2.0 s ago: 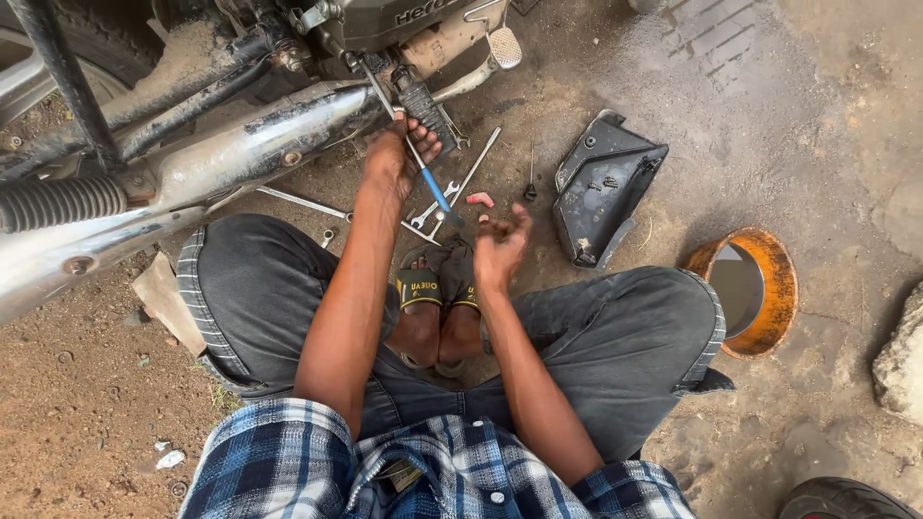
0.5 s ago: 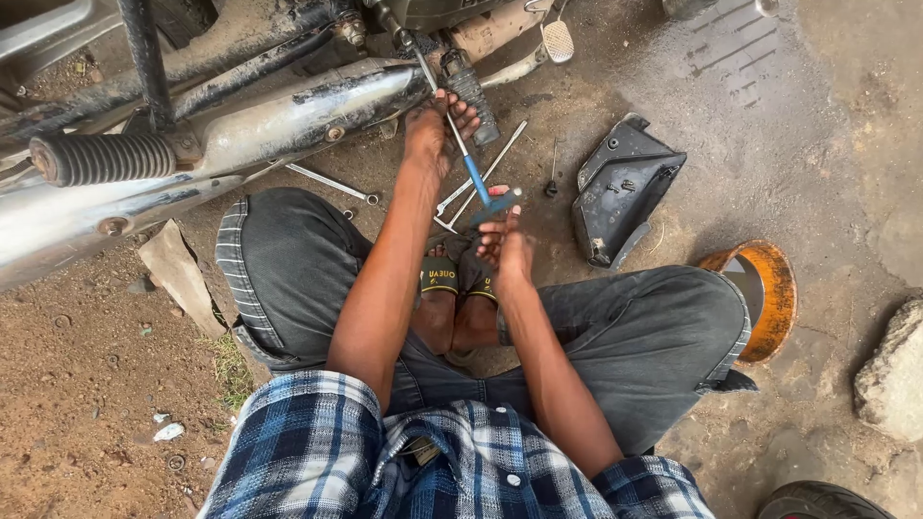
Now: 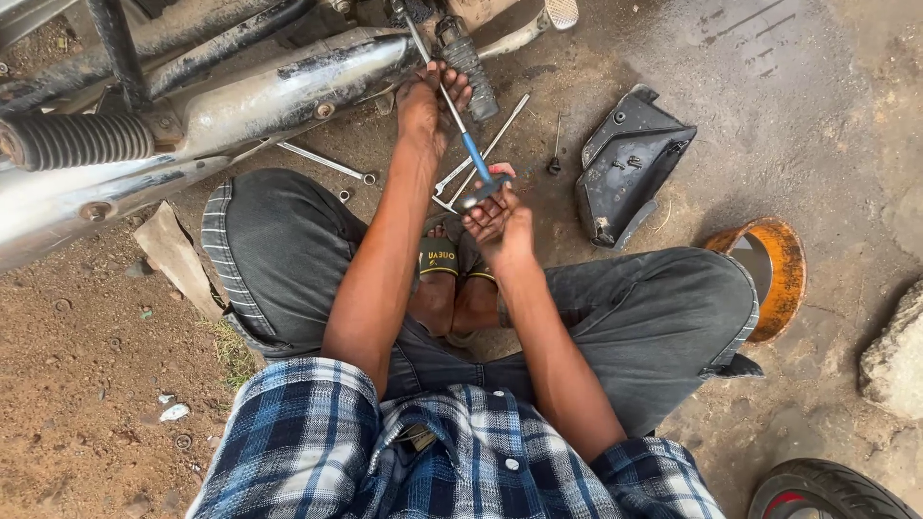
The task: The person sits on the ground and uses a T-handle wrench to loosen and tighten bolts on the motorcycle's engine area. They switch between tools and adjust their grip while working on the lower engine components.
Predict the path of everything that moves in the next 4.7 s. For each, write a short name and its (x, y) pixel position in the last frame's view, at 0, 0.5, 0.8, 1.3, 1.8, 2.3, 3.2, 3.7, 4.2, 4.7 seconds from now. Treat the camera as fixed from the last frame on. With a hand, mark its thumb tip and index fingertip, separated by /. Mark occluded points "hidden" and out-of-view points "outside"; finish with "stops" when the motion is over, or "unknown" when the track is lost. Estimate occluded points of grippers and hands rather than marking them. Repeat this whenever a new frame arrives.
blue T-handle socket wrench: (454, 115) (456, 108) (463, 117) (459, 122) (450, 109) (455, 115) (431, 109) (437, 106) (441, 102) (452, 88)
left hand: (430, 66)/(443, 67) (467, 108)/(472, 122) (477, 134)/(474, 122) (469, 142)/(468, 123) (468, 137)/(458, 116) (464, 133)/(456, 111) (463, 118)/(452, 117) (455, 103)/(453, 109) (453, 95)/(454, 105) (490, 144)/(489, 173)
right hand: (503, 186)/(486, 190) (522, 169)/(490, 178) (534, 167)/(512, 189) (560, 159)/(546, 164) (556, 156)/(552, 153) (550, 154)/(551, 154) (488, 180)/(478, 189) (467, 199)/(484, 182) (485, 171)/(471, 195) (494, 142)/(481, 171)

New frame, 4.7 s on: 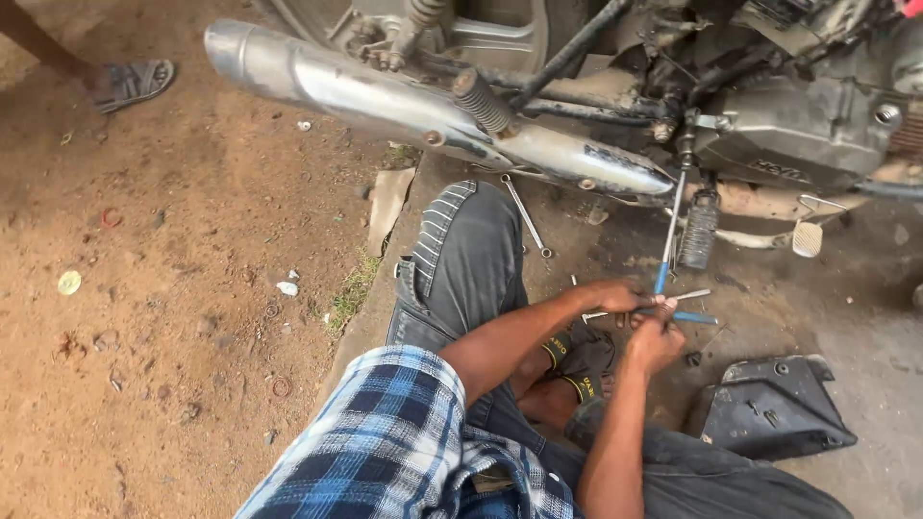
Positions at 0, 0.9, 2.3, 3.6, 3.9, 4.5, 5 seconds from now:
blue T-handle socket wrench: (669, 242) (692, 249) (668, 271) (655, 268) (659, 267) stops
left hand: (668, 299)/(645, 319) (687, 326)/(660, 336) (701, 213)/(697, 225) (685, 196)/(681, 197) (687, 198)/(684, 200) (689, 188)/(687, 191) (690, 190)/(686, 193)
right hand: (678, 299)/(647, 313) (701, 313)/(678, 305) (683, 328)/(668, 320) (631, 313)/(648, 302) (635, 304)/(658, 294) (652, 313)/(677, 292) (649, 293)/(656, 291)

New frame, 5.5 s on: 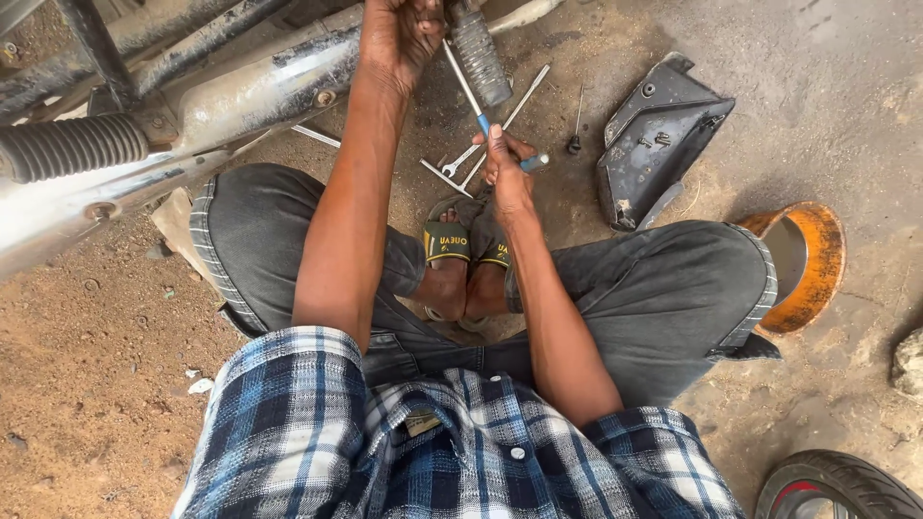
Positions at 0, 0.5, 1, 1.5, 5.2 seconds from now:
blue T-handle socket wrench: (470, 97) (462, 102) (461, 101) (452, 83) hidden
left hand: outside outside outside (464, 111)/(462, 71) unknown
right hand: (493, 131)/(476, 146) (476, 149)/(483, 134) (474, 158)/(476, 137) (465, 168)/(469, 158) unknown

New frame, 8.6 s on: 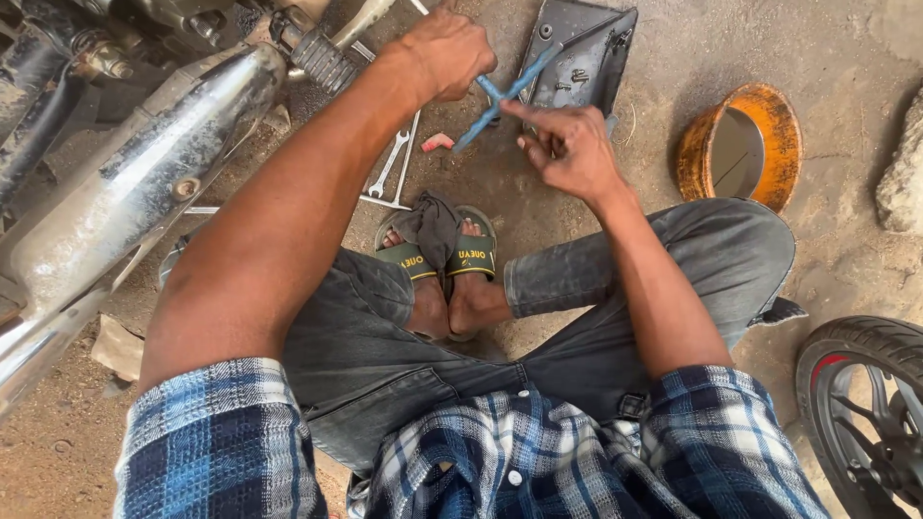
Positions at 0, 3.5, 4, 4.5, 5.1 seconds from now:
blue T-handle socket wrench: (450, 43) hidden hidden (463, 120) (408, 29)

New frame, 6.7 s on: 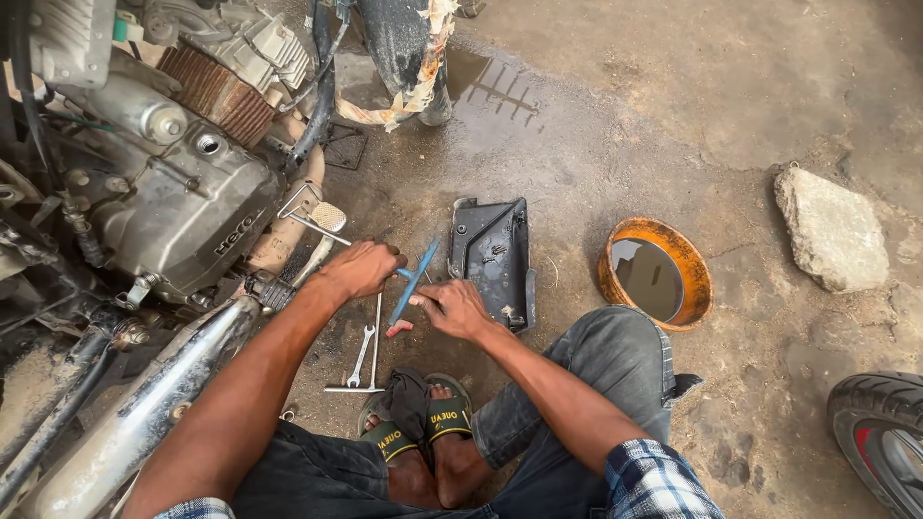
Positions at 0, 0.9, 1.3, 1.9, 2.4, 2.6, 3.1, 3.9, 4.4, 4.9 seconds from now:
blue T-handle socket wrench: (350, 244) (340, 241) (344, 242) (340, 241) (353, 228) (362, 231) stops
left hand: (378, 268)/(394, 269) (380, 278)/(390, 272) (376, 280)/(386, 276) (382, 271)/(377, 268) (385, 252)/(382, 252) (388, 248)/(386, 246) (412, 265)/(409, 259) (408, 260)/(407, 254) (398, 260)/(395, 255) (393, 259)/(389, 258)
right hand: (428, 304)/(420, 292) (433, 306)/(403, 277) (441, 291)/(414, 239) (445, 276)/(424, 230) (445, 289)/(423, 262) (441, 282)/(424, 250) (429, 255)/(419, 286) (470, 261)/(447, 222) (455, 293)/(428, 244) (420, 286)/(432, 252)

